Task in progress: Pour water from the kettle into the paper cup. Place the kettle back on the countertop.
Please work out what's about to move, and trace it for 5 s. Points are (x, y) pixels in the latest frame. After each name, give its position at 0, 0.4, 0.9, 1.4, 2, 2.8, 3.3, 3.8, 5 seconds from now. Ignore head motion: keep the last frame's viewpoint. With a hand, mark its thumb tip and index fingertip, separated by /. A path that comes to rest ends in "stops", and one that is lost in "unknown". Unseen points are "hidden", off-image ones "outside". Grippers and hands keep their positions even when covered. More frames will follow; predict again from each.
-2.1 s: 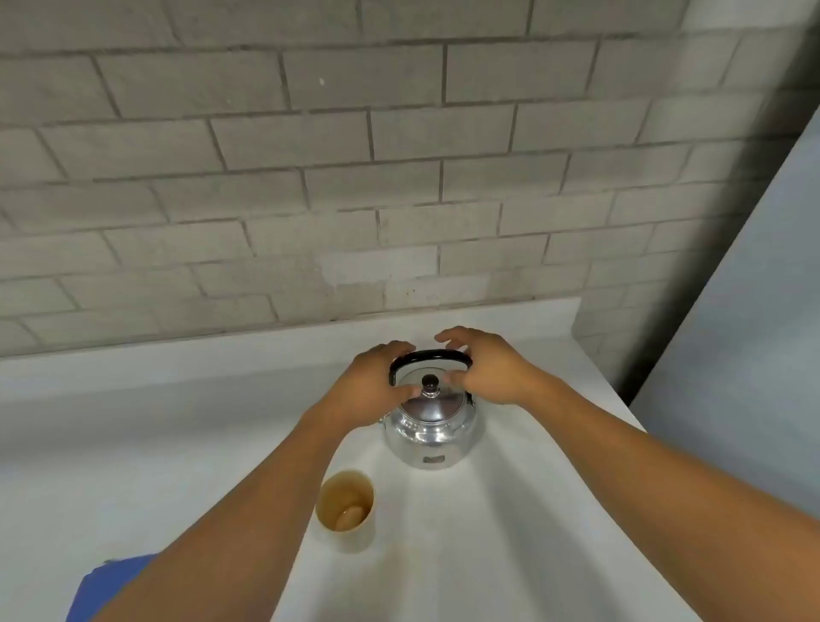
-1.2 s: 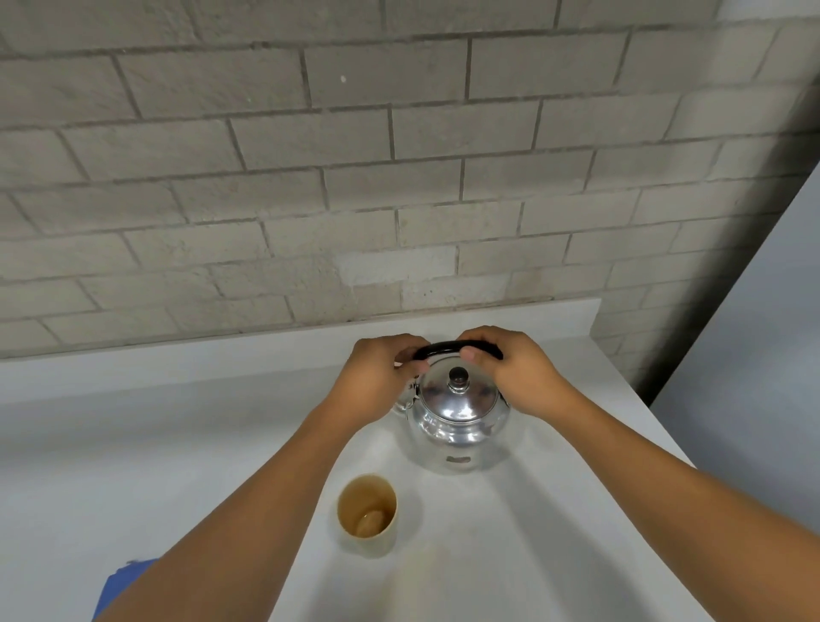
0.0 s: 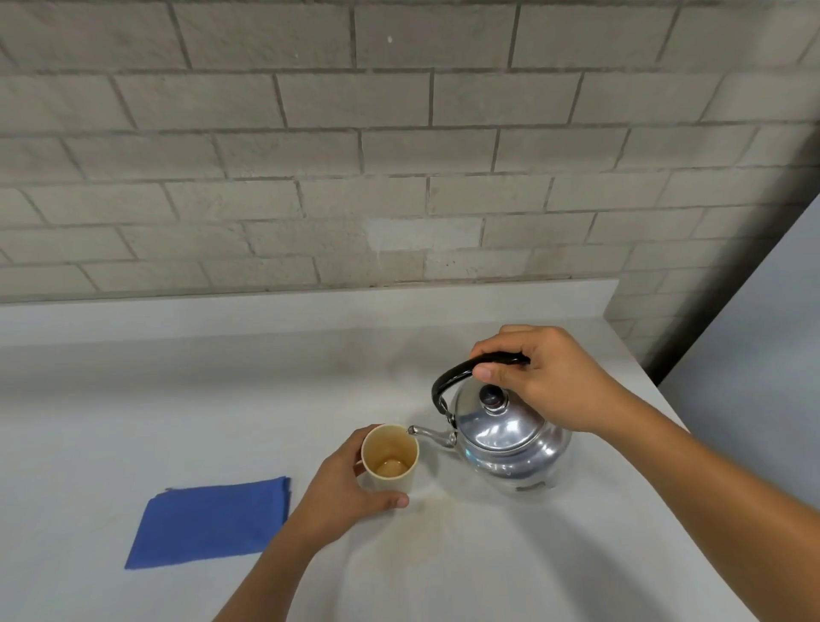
silver kettle with black handle: (507, 436) (508, 435) (520, 427) (525, 424) (528, 420) (531, 417) (529, 422) (527, 426) (471, 379)
left hand: (412, 505)/(393, 432) (409, 491)/(391, 431) (411, 490)/(391, 430) (411, 492)/(390, 432) (412, 491)/(390, 432) (412, 493)/(392, 434) (413, 494)/(392, 433) (404, 494)/(368, 404) (441, 341)/(441, 329)
right hand: (477, 369)/(469, 363) (456, 377)/(449, 371) (456, 373)/(449, 368) (456, 371)/(451, 371) (451, 370)/(448, 371) (445, 368)/(447, 371) (464, 364)/(460, 364) (513, 359)/(508, 352) (482, 318)/(475, 312)

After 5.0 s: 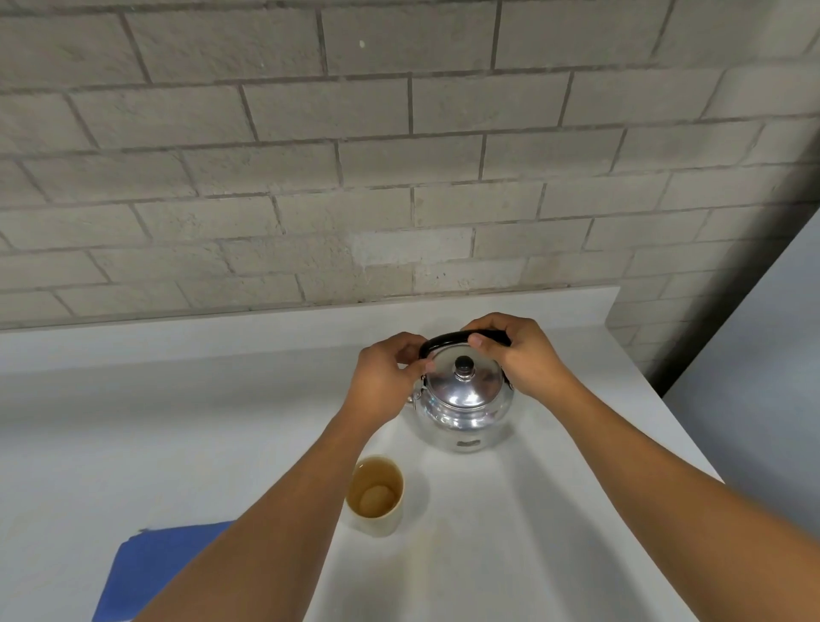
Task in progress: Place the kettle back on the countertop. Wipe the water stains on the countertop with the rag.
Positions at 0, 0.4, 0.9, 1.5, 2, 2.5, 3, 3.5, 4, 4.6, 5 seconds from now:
blue rag: (164, 564) (164, 564) (164, 564) (164, 564) (176, 577) (165, 586) outside outside outside (516, 603) outside
left hand: (429, 364)/(429, 351) (429, 370)/(430, 358) (418, 382)/(419, 352) (224, 499)/(237, 475) (148, 561)/(175, 528) (137, 580)/(130, 583) outside/(211, 614) outside outside/(315, 596) outside/(287, 581) outside/(287, 580)
right hand: (471, 338)/(464, 332) (471, 346)/(464, 342) (466, 346)/(459, 334) (260, 461)/(257, 448) (234, 546)/(249, 506) (234, 548)/(241, 535) (322, 608)/(312, 587) outside (490, 614)/(495, 571) (518, 580)/(547, 528) (433, 605)/(420, 553)

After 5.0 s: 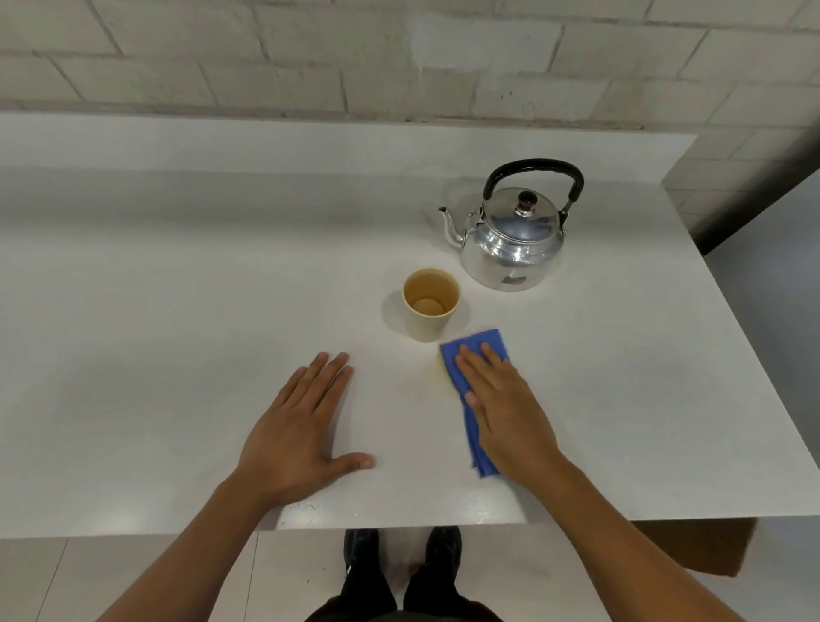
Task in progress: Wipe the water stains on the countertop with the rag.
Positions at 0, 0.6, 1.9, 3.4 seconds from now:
blue rag: (479, 398) (491, 392) (450, 446) (367, 479)
left hand: (373, 452)/(345, 363) (363, 456)/(335, 360) (340, 472)/(315, 365) (317, 475)/(292, 373)
right hand: (472, 392)/(463, 355) (476, 381)/(482, 343) (448, 445)/(432, 407) (361, 484)/(335, 446)

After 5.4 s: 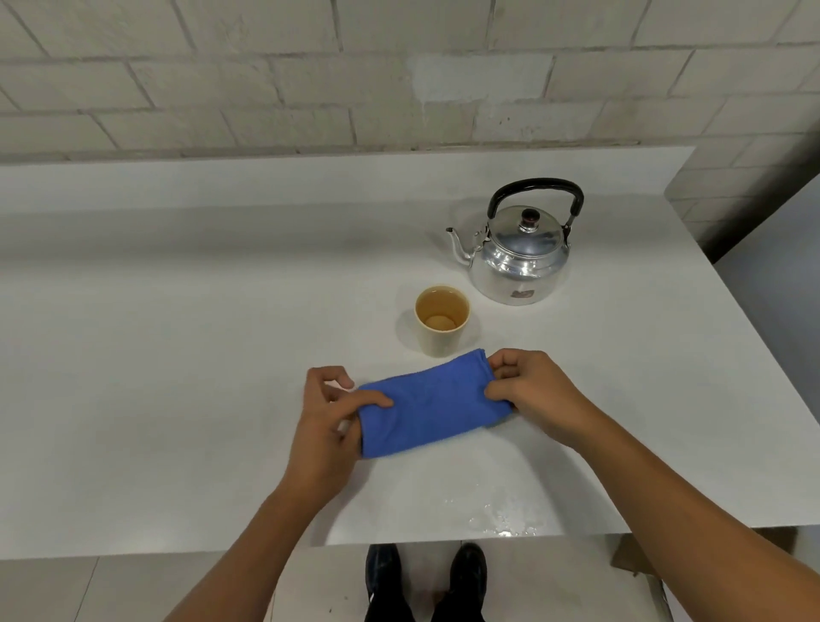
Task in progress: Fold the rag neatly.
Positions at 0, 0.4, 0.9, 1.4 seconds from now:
blue rag: (429, 405) (308, 399) (279, 378) (283, 377)
left hand: (359, 411)/(380, 401) (227, 405)/(263, 387) (234, 368)/(238, 356) (229, 375)/(237, 363)
right hand: (489, 397)/(482, 386) (365, 398)/(369, 384) (332, 381)/(338, 366) (330, 375)/(333, 344)

